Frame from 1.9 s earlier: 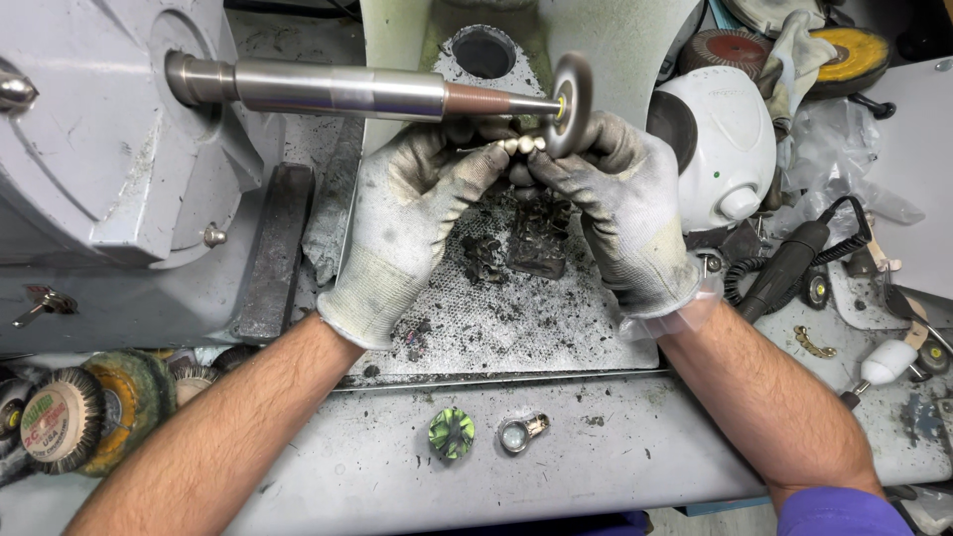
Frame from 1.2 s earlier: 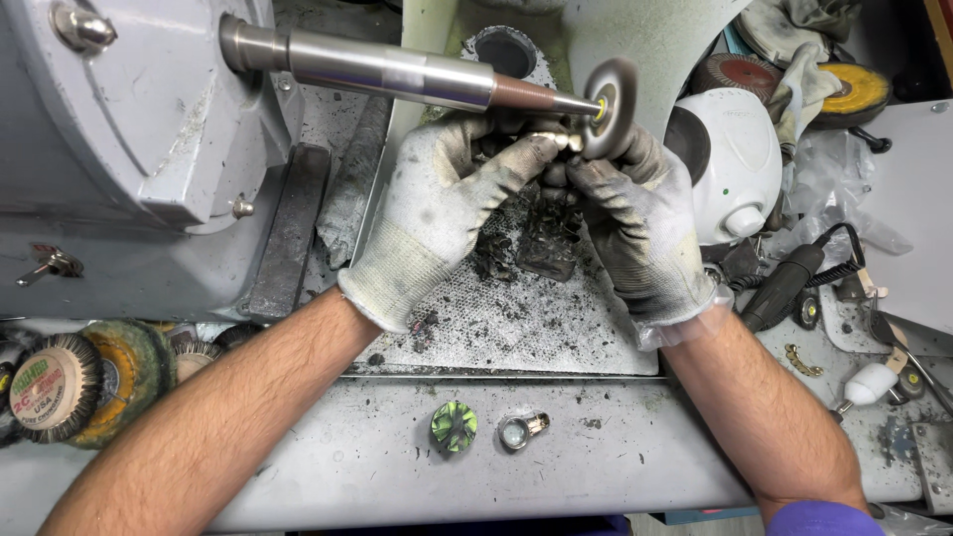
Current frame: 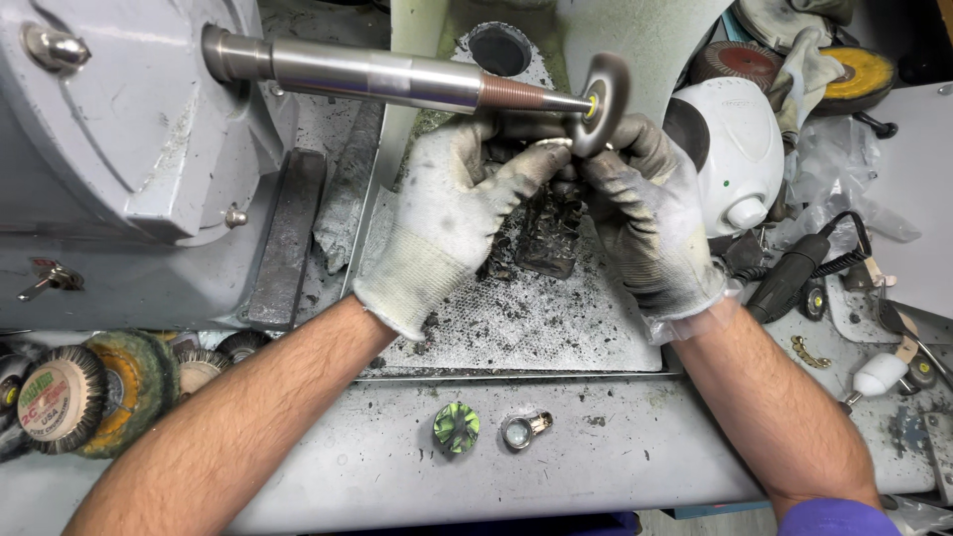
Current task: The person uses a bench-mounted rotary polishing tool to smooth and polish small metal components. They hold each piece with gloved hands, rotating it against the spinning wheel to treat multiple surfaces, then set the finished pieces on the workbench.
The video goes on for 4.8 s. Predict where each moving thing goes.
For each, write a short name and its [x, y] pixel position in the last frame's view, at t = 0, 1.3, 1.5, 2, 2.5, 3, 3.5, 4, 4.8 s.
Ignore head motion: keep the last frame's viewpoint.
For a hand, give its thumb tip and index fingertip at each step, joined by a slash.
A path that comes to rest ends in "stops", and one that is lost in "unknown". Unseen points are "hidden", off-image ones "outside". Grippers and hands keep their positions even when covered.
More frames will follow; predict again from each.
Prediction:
gold dental grill: [557, 143] [570, 174] [558, 156] [557, 144] [569, 141] [576, 142] [579, 156] [555, 146] [562, 144]
left hand: [561, 150]/[561, 120] [571, 192]/[554, 170] [544, 173]/[545, 136] [553, 158]/[556, 117] [561, 157]/[565, 116] [566, 152]/[569, 138] [574, 185]/[565, 140] [537, 156]/[557, 143] [561, 145]/[565, 119]
right hand: [591, 155]/[589, 140] [587, 176]/[604, 150] [573, 159]/[593, 140] [588, 143]/[605, 128] [588, 149]/[601, 126] [589, 145]/[602, 128] [594, 153]/[599, 136] [572, 150]/[580, 132] [576, 155]/[578, 139]

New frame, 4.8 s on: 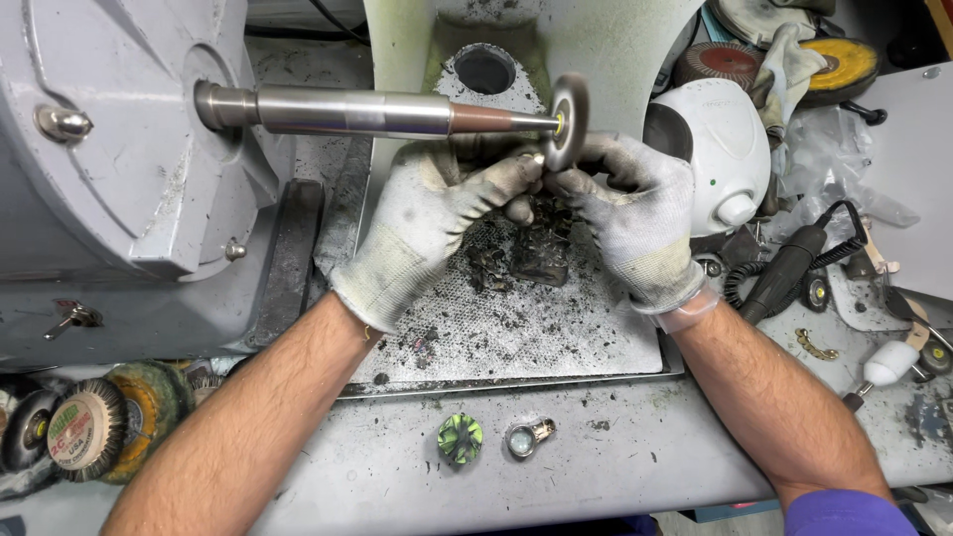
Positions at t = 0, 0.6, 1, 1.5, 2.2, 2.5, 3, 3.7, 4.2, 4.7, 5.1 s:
gold dental grill: [539, 159] [559, 176] [545, 197] [534, 167] [555, 152] [562, 153] [555, 155] [567, 153] [573, 198] [548, 186] [532, 155]
left hand: [536, 162]/[539, 136] [544, 191]/[540, 175] [552, 218]/[551, 189] [529, 168]/[536, 150] [532, 159]/[546, 131] [537, 169]/[535, 155] [541, 161]/[542, 136] [547, 161]/[554, 137] [561, 215]/[538, 189] [523, 193]/[525, 168] [527, 158]/[529, 159]
right hand: [554, 169]/[555, 153] [566, 190]/[570, 155] [560, 199]/[565, 175] [562, 169]/[560, 149] [584, 154]/[573, 128] [588, 154]/[581, 125] [584, 162]/[570, 133] [583, 154]/[584, 130] [596, 192]/[594, 156] [575, 185]/[574, 156] [552, 162]/[555, 148]

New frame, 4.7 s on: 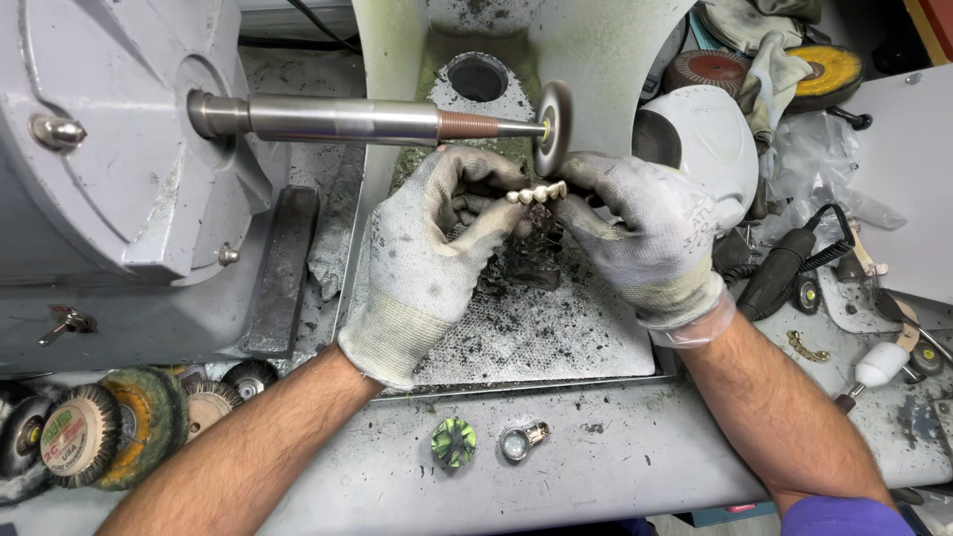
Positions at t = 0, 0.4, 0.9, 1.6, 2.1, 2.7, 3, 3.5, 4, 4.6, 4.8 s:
gold dental grill: [538, 194] [523, 164] [523, 161] [526, 162] [526, 159] [540, 195] [544, 180] [527, 158] [526, 167] [563, 167] [563, 168]
left hand: [512, 201]/[514, 177] [517, 167]/[519, 168] [521, 164]/[526, 162] [522, 162]/[526, 171] [526, 161]/[533, 159] [519, 197]/[525, 183] [533, 181]/[534, 170] [532, 159]/[535, 166] [533, 168]/[536, 158] [547, 168]/[545, 164] [546, 168]/[543, 161]
right hand: [565, 192]/[563, 165] [542, 171]/[545, 157] [548, 173]/[545, 155] [541, 182]/[543, 164] [553, 172]/[546, 157] [550, 202]/[547, 174] [549, 194]/[543, 165] [559, 165]/[547, 165] [554, 172]/[564, 166] [573, 179]/[572, 151] [567, 179]/[563, 155]

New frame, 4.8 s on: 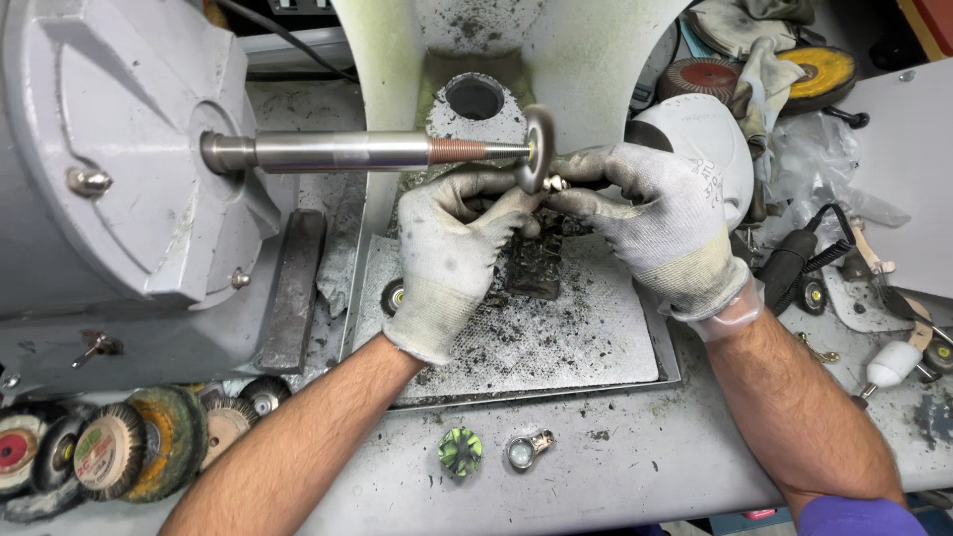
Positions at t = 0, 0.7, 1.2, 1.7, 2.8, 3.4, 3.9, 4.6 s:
gold dental grill: [552, 183] [552, 178] [514, 175] [567, 254] [555, 316] [550, 296] [489, 244] [534, 361]
dark polishing compound block: [533, 265] [533, 265] [533, 265] [533, 265] [533, 265] [533, 265] [533, 265] [545, 218]
left hand: [536, 184]/[533, 177] [534, 197]/[530, 172] [515, 186]/[511, 174] [548, 263]/[555, 248] [540, 318]/[533, 288] [528, 310]/[516, 266] [450, 252]/[456, 220] [513, 324]/[503, 231]
right hand: [557, 194]/[553, 171] [551, 196]/[554, 165] [546, 183]/[542, 167] [585, 271]/[582, 218] [570, 319]/[572, 299] [564, 323]/[578, 279] [531, 310]/[556, 224] [520, 294]/[567, 170]

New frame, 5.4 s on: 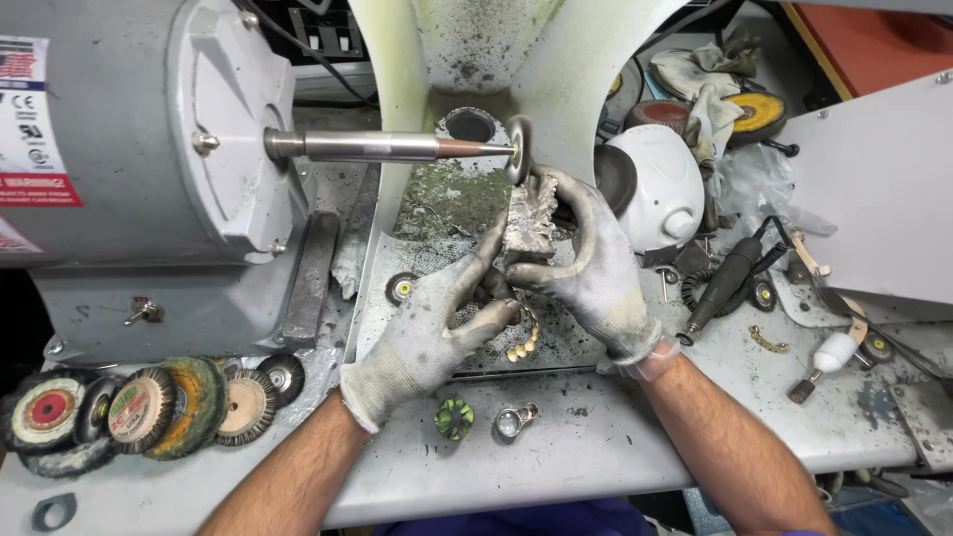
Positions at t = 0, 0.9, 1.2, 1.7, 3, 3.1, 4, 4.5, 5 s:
gold dental grill: [527, 338] [528, 337] [490, 307] [491, 285] [516, 268] [517, 269] [514, 203] [520, 199] [518, 194]
dark polishing compound block: [530, 220] [531, 222] [528, 264] hidden hidden hidden [512, 267] stops
left hand: [512, 300]/[508, 211] [512, 305]/[504, 222] [490, 284]/[496, 245] [480, 259]/[485, 244] [509, 274]/[491, 237] [516, 278]/[499, 241] [498, 195]/[515, 191] [489, 195]/[499, 185] [499, 186]/[501, 183]
right hand: [503, 271]/[541, 164] [512, 279]/[538, 170] [507, 307]/[531, 215] [503, 302]/[490, 277] [518, 282]/[521, 236] [518, 285]/[519, 242] [521, 233]/[513, 213] [525, 222]/[516, 197] [525, 213]/[518, 191]

